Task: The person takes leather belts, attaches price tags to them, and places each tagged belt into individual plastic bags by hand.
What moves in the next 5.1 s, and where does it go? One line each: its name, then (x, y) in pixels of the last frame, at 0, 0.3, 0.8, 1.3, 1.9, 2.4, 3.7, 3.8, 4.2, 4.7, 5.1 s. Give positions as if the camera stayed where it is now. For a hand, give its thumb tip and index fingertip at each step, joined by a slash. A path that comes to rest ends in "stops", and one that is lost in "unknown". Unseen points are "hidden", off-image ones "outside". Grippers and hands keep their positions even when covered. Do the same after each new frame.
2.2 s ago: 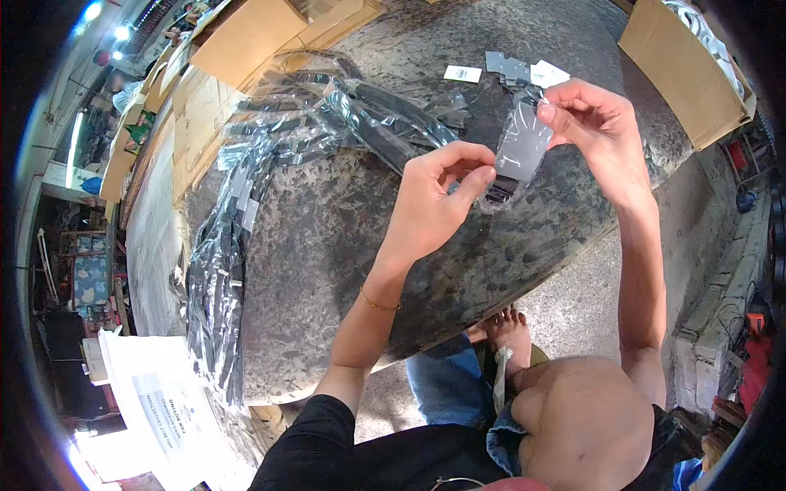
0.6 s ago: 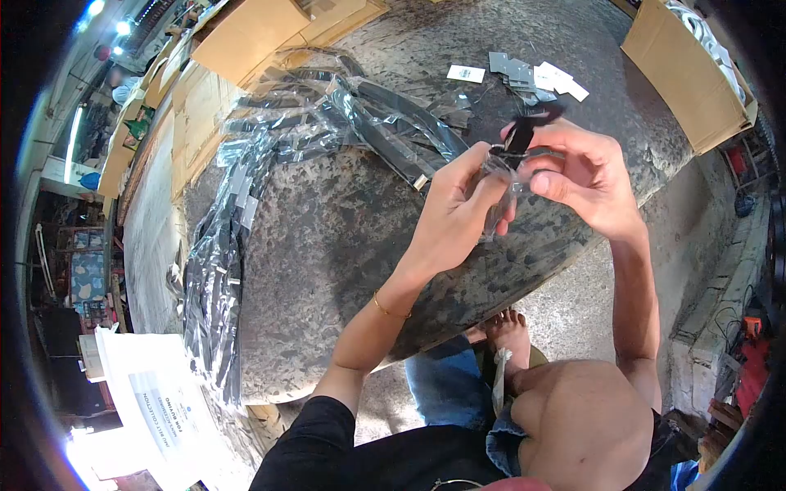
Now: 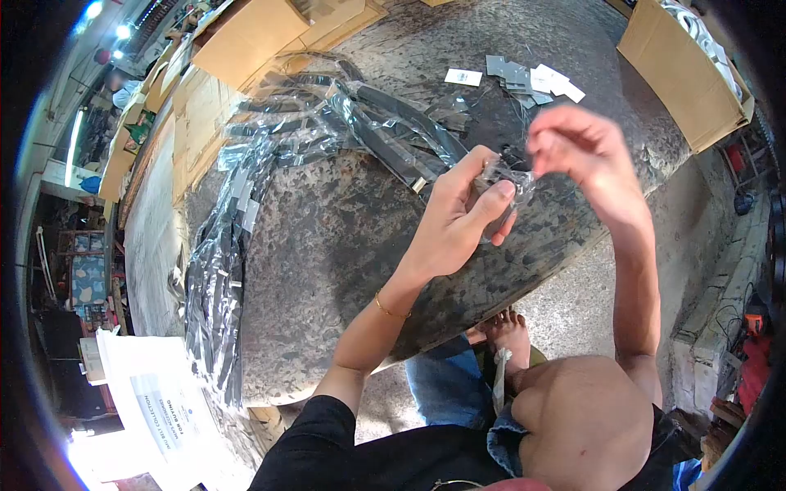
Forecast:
black belt with grey tag in clear plastic sleeve: (506, 187) (523, 188) (523, 213) (514, 207) (520, 181) (496, 181) (530, 181) (530, 183) (534, 195) stops
left hand: (513, 186)/(511, 188) (521, 199)/(523, 191) (507, 207)/(507, 194) (522, 214)/(522, 199) (515, 196)/(522, 202) (496, 190)/(505, 193) (524, 208)/(531, 189) (524, 208)/(529, 190) (518, 216)/(527, 201) (523, 232)/(525, 214) (512, 237)/(510, 221)
right hand: (546, 140)/(534, 134) (528, 164)/(518, 169) (540, 213)/(540, 204) (551, 182)/(539, 175) (535, 196)/(546, 187) (526, 193)/(519, 172) (567, 167)/(573, 137) (567, 176)/(570, 152) (562, 196)/(561, 181) (572, 175)/(573, 163) (574, 172)/(574, 163)

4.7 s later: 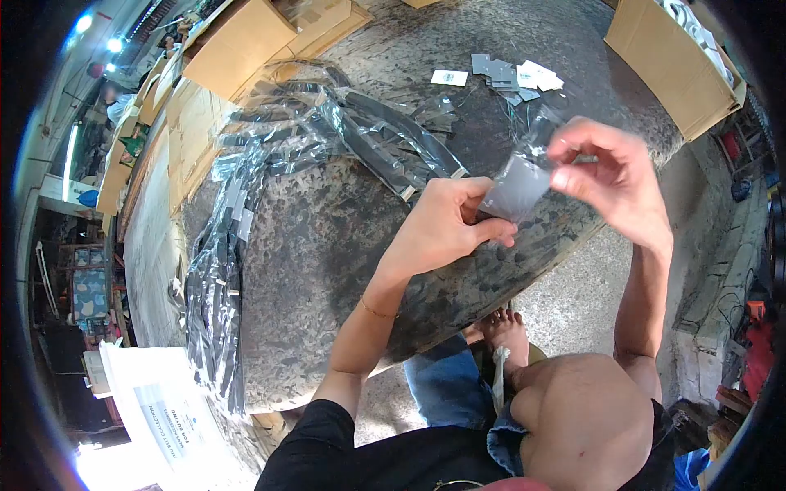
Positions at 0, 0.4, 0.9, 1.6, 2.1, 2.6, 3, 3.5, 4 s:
black belt with grey tag in clear plastic sleeve: (516, 189) (518, 189) (504, 204) (480, 191) (503, 162) outside (112, 130) hidden (78, 87)
left hand: (509, 230)/(511, 212) (498, 236)/(496, 220) (515, 202)/(531, 197) (490, 200)/(499, 196) (507, 216)/(508, 196) (349, 133)/(332, 68) unknown
right hand: (553, 170)/(553, 158) (556, 167)/(556, 158) (531, 187)/(530, 174) (512, 174)/(514, 160) (559, 88)/(547, 55) unknown

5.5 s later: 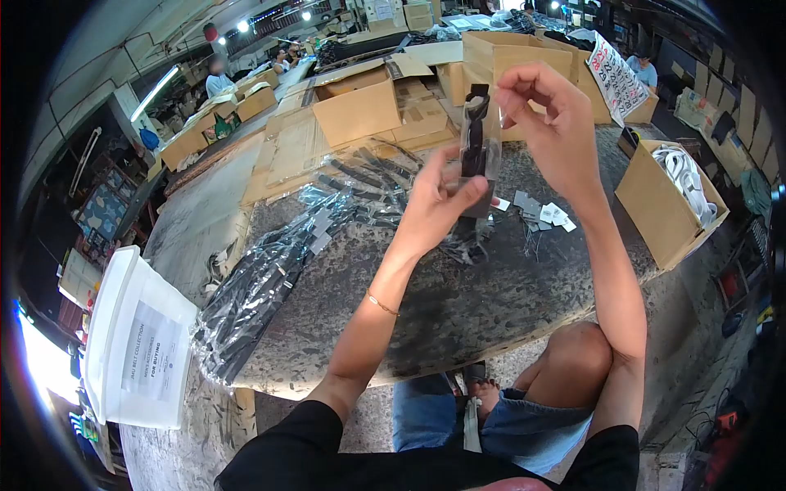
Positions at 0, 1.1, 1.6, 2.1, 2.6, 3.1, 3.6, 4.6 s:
black belt with grey tag in clear plastic sleeve: (475, 166) (484, 194) (512, 213) (588, 266) (475, 290) (272, 247) (283, 260) (283, 260)
left hand: (476, 173)/(465, 143) (492, 176)/(499, 190) (504, 292)/(522, 270) (510, 381)/(522, 365) (374, 407)/(376, 397) (192, 300)/(177, 283) (435, 308)/(433, 291) (464, 273)/(464, 267)
right hand: (496, 100)/(499, 90) (478, 118)/(466, 124) (555, 64)/(531, 93) (684, 65)/(680, 72) (549, 101)/(546, 111) (352, 154)/(358, 161) (552, 241)/(554, 237) (546, 171)/(545, 164)

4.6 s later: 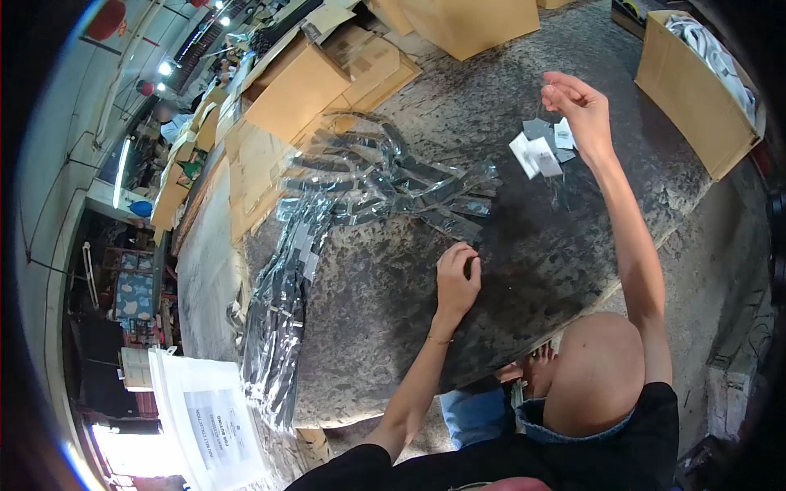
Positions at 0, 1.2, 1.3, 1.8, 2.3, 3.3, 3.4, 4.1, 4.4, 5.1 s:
black belt with hanger hook in clear plastic sleeve: (445, 221) (471, 229) (467, 236) (467, 226) (428, 206) (468, 225) (468, 225) (471, 236) (464, 218) (478, 228)
grey price tag with string: (542, 157) (531, 247) (531, 247) (531, 247) (531, 247) (477, 283) (483, 277) (473, 274) (498, 237) (493, 257)
white barcode price tag: (524, 156) (531, 230) stops
left hand: (476, 261)/(473, 254) (477, 240)/(484, 228) (469, 246)/(477, 234) (478, 246)/(472, 208) (427, 212)/(441, 212) (467, 230)/(477, 221) (469, 231)/(479, 223) (474, 243)/(483, 237) (460, 229)/(471, 225) (469, 234)/(480, 236)
right hand: (546, 90)/(541, 80) (500, 213)/(498, 205) (503, 206)/(501, 200) (500, 208)/(496, 202) (510, 300)/(507, 294) (487, 239)/(491, 228) (487, 237)/(490, 226) (510, 226)/(500, 231) (560, 182)/(547, 183) (495, 238)/(487, 232)

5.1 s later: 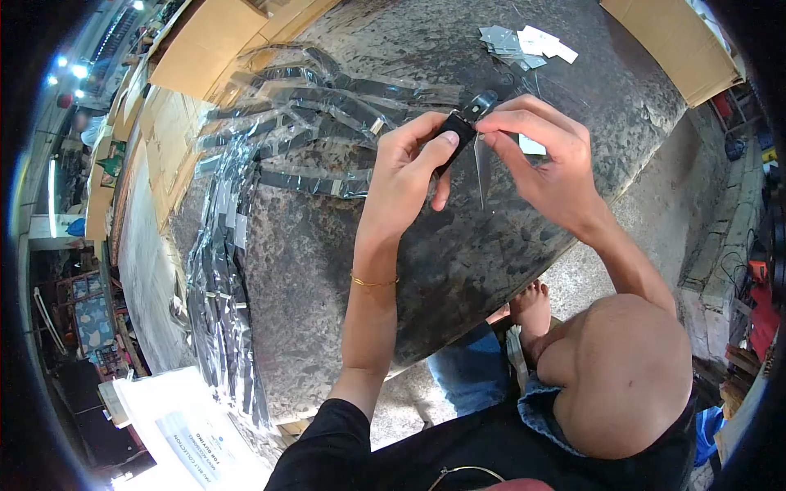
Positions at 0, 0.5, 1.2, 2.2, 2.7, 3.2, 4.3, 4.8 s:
black belt with hanger hook in clear plastic sleeve: (452, 135) (440, 145) (437, 135) (433, 136) (434, 137) (431, 134) (456, 133) (451, 155)
grey price tag with string: (483, 169) (481, 169) (477, 167) hidden hidden (485, 153) (507, 114) (473, 101)
left hand: (455, 132)/(468, 137) (476, 154)/(467, 153) (456, 142)/(463, 143) (455, 142)/(461, 139) (459, 145)/(461, 138) (458, 142)/(457, 134) (456, 156)/(453, 146) (452, 171)/(458, 151)
right hand: (494, 136)/(487, 125) (488, 140)/(484, 130) (490, 145)/(483, 118) (486, 151)/(471, 126) (489, 157)/(491, 153) (489, 138)/(483, 108) (526, 121)/(498, 69) (486, 102)/(489, 70)

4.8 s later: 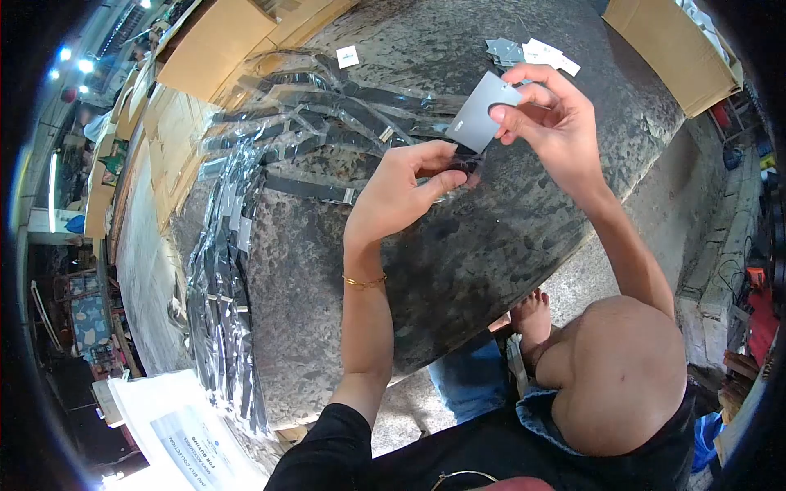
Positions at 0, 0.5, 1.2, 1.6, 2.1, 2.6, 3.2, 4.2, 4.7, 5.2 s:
black belt with hanger hook in clear plastic sleeve: (462, 163) (459, 167) (464, 166) (467, 161) (464, 155) (465, 160) (456, 149) (452, 146) (453, 158) (458, 154)
grey price tag with string: (483, 112) (483, 125) (485, 111) (482, 105) (491, 105) (480, 115) (464, 135) (480, 107) (471, 123) (463, 162)
left hand: (462, 179)/(467, 160) (462, 170)/(463, 155) (450, 150)/(451, 147) (466, 157)/(457, 134) (478, 168)/(451, 113) (473, 160)/(459, 112) (465, 155)/(452, 110) (442, 135)/(439, 124) (457, 154)/(456, 146) (467, 145)/(471, 136)
right hand: (497, 113)/(500, 83) (494, 121)/(495, 91) (498, 104)/(489, 74) (494, 97)/(483, 71) (501, 100)/(498, 71) (494, 110)/(489, 84) (483, 143)/(473, 125) (506, 95)/(499, 77) (489, 123)/(487, 91) (483, 147)/(472, 138)

